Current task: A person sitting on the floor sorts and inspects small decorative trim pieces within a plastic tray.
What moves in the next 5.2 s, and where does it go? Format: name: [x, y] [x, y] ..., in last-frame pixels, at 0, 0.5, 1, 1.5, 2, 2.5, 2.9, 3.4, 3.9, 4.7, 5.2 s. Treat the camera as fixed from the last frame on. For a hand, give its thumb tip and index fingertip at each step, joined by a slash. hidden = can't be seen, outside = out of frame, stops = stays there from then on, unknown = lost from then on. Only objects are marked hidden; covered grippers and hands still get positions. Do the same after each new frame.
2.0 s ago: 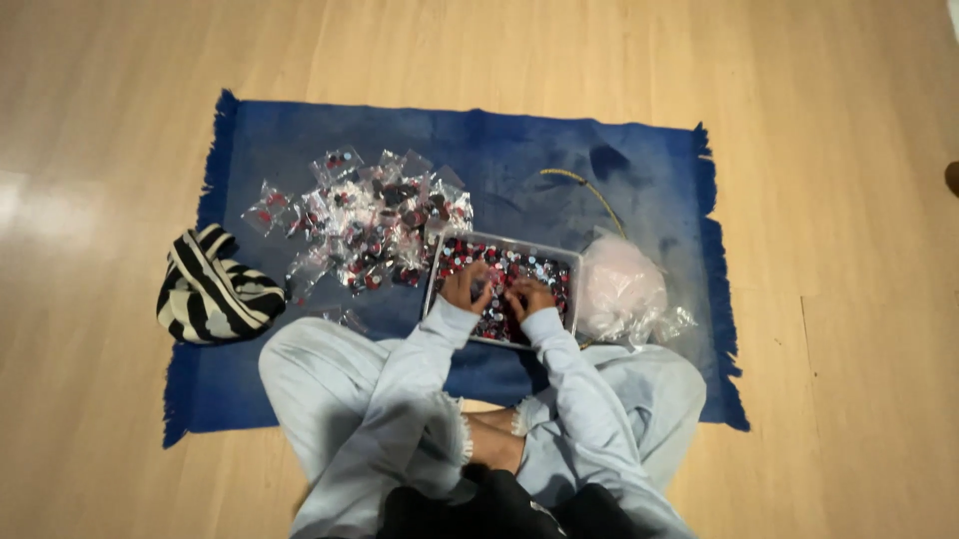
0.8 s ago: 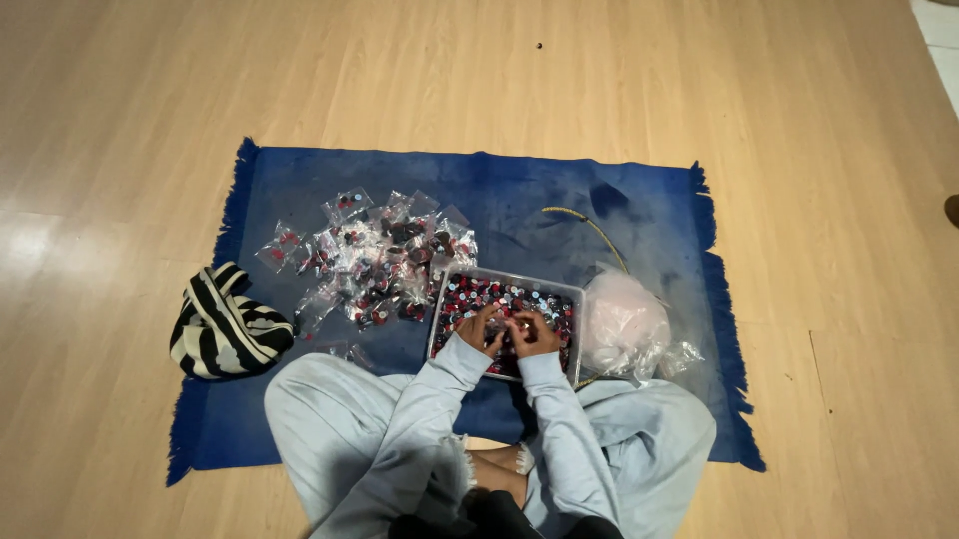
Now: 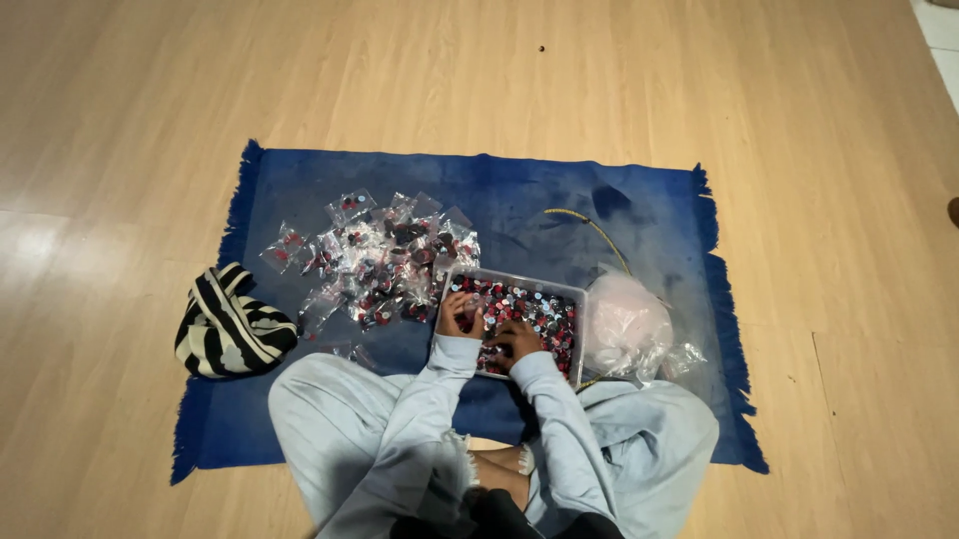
small clear plastic bag: [470, 308] [476, 310] [486, 311] [496, 323] [475, 309] [473, 307] [475, 308] [494, 318] [475, 309] [478, 310] [498, 319]
left hand: [481, 306]/[464, 291] [486, 309]/[470, 292] [495, 317]/[480, 296] [508, 329]/[501, 304] [480, 307]/[475, 297] [483, 307]/[468, 296] [485, 310]/[469, 296] [507, 321]/[496, 304] [488, 306]/[470, 295] [495, 311]/[478, 297] [506, 324]/[499, 306]
right hand: [491, 358]/[490, 344] [519, 328]/[526, 323] [533, 314]/[533, 300] [501, 321]/[502, 314] [473, 343]/[472, 324] [509, 339]/[510, 334] [526, 315]/[530, 315] [502, 309]/[507, 297] [504, 320]/[515, 299] [530, 318]/[531, 314] [514, 313]/[513, 305]

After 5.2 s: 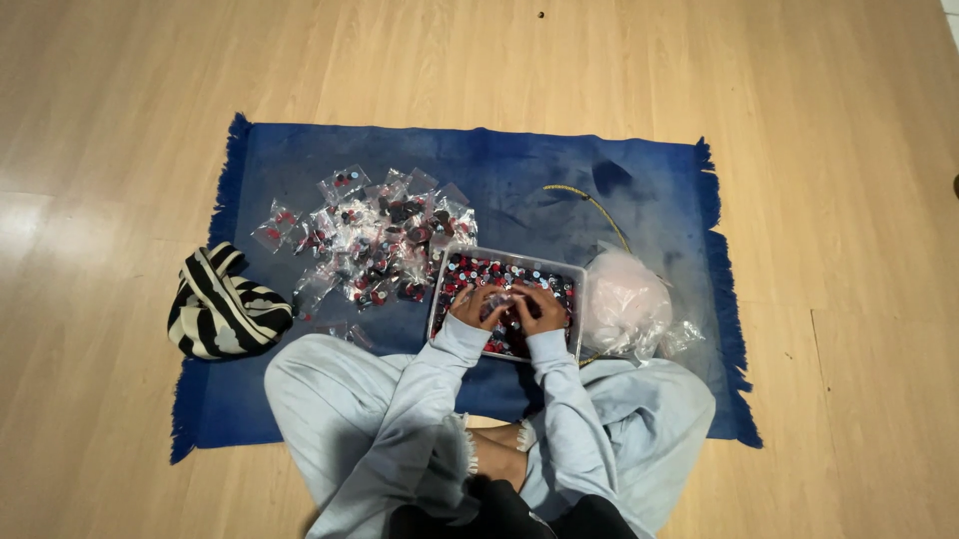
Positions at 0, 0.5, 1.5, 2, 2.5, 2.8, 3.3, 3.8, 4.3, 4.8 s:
small clear plastic bag: [498, 301] [481, 294] [497, 301] [464, 284] [469, 284] [486, 292] [489, 291] [468, 284] stops
left hand: [506, 306]/[498, 288] [492, 293]/[479, 280] [508, 304]/[497, 289] [471, 282]/[456, 272] [477, 283]/[463, 274] [499, 294]/[485, 281] [497, 292]/[484, 280] [475, 283]/[459, 275] [476, 281]/[462, 274] [484, 282]/[470, 275]
right hand: [514, 294]/[513, 287] [515, 329]/[531, 306] [513, 296]/[517, 294] [470, 329]/[468, 303] [508, 323]/[508, 318] [521, 291]/[523, 287] [519, 283]/[519, 271] [470, 319]/[468, 299] [493, 320]/[491, 314] [522, 300]/[522, 279]

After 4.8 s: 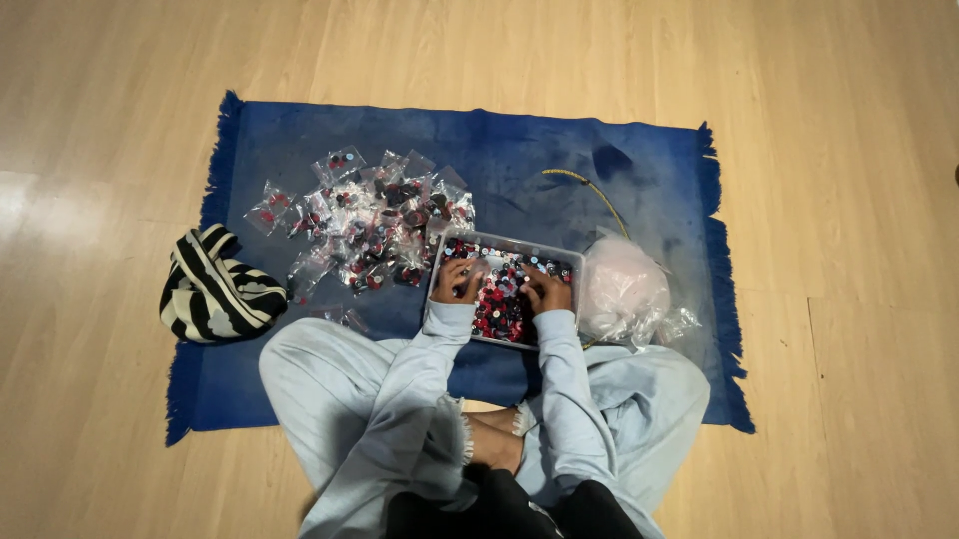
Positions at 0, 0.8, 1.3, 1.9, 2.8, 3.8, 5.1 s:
small clear plastic bag: [474, 273] [488, 280] [482, 276] [494, 284] [473, 277] [485, 279] [475, 277]
left hand: [484, 269]/[469, 261] [500, 281]/[488, 266] [498, 277]/[482, 265] [501, 286]/[491, 270] [485, 274]/[472, 264] [495, 281]/[484, 268] [481, 269]/[478, 260]
right hand: [521, 287]/[521, 266] [529, 269]/[534, 265] [519, 297]/[521, 293] [507, 279]/[515, 276] [490, 309]/[489, 303] [515, 288]/[516, 285] [496, 297]/[498, 292]

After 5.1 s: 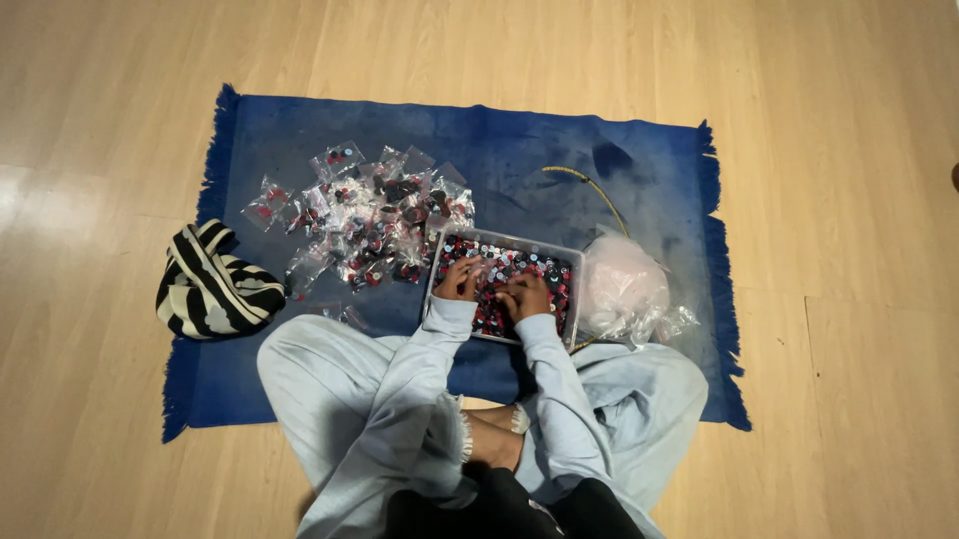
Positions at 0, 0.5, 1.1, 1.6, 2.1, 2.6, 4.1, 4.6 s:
small clear plastic bag: [475, 274] [479, 273] [491, 275] [493, 274] [466, 267] [465, 262] [494, 288] [462, 278]
left hand: [482, 266]/[478, 257] [483, 265]/[478, 258] [505, 275]/[493, 263] [497, 277]/[486, 263] [474, 264]/[460, 252] [456, 259]/[462, 246] [498, 292]/[499, 277] [478, 263]/[456, 258]
right hand: [496, 294]/[498, 289] [515, 290]/[517, 283] [521, 280]/[530, 273] [518, 273]/[518, 268] [491, 322]/[510, 308] [520, 279]/[525, 271] [502, 280]/[501, 276] [469, 323]/[466, 300]

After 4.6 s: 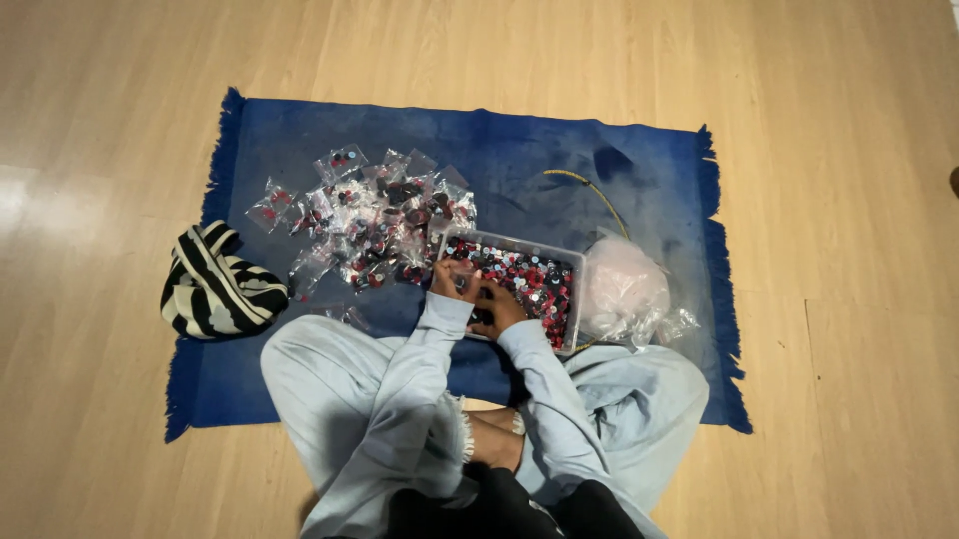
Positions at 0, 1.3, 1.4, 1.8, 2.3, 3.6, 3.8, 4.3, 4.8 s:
small clear plastic bag: [463, 280] [488, 292] [490, 294] [490, 286] [474, 278] [487, 288] [487, 283] [477, 280] [479, 279]
left hand: [479, 266]/[457, 260] [500, 296]/[491, 274] [501, 298]/[493, 276] [499, 292]/[490, 271] [485, 277]/[470, 257] [498, 294]/[494, 275] [500, 287]/[489, 266] [491, 280]/[477, 261] [489, 280]/[476, 262]
right hand: [470, 326]/[467, 303] [517, 277]/[521, 273] [503, 282]/[506, 275] [504, 280]/[499, 275] [486, 316]/[480, 309] [495, 285]/[496, 276] [514, 274]/[510, 266] [497, 296]/[501, 283] [509, 288]/[514, 285]

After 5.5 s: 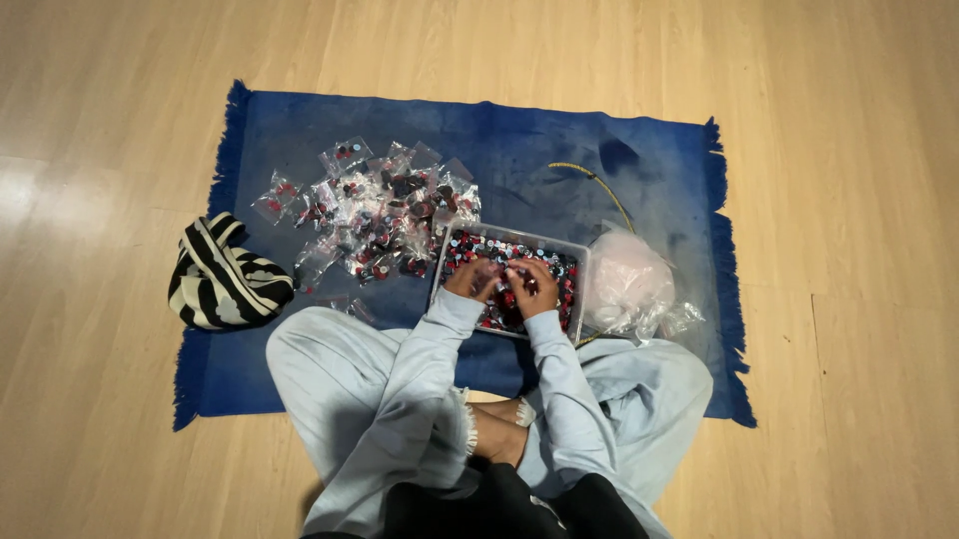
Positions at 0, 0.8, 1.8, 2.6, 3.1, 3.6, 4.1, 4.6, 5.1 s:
small clear plastic bag: [489, 275] [472, 272] [485, 278] [491, 282] [474, 274] [471, 270] [481, 276] [489, 284] [468, 269]
left hand: [503, 280]/[490, 259] [489, 271]/[475, 253] [499, 281]/[488, 262] [501, 288]/[495, 267] [486, 272]/[475, 254] [486, 269]/[469, 253] [499, 279]/[482, 259] [499, 289]/[494, 268] [479, 267]/[469, 249]
right hand: [508, 270]/[509, 262] [515, 283]/[517, 281] [518, 294]/[520, 281] [506, 279]/[505, 270] [499, 275]/[505, 264] [519, 282]/[521, 278] [522, 273]/[527, 266] [498, 276]/[498, 273] [473, 321]/[472, 294]

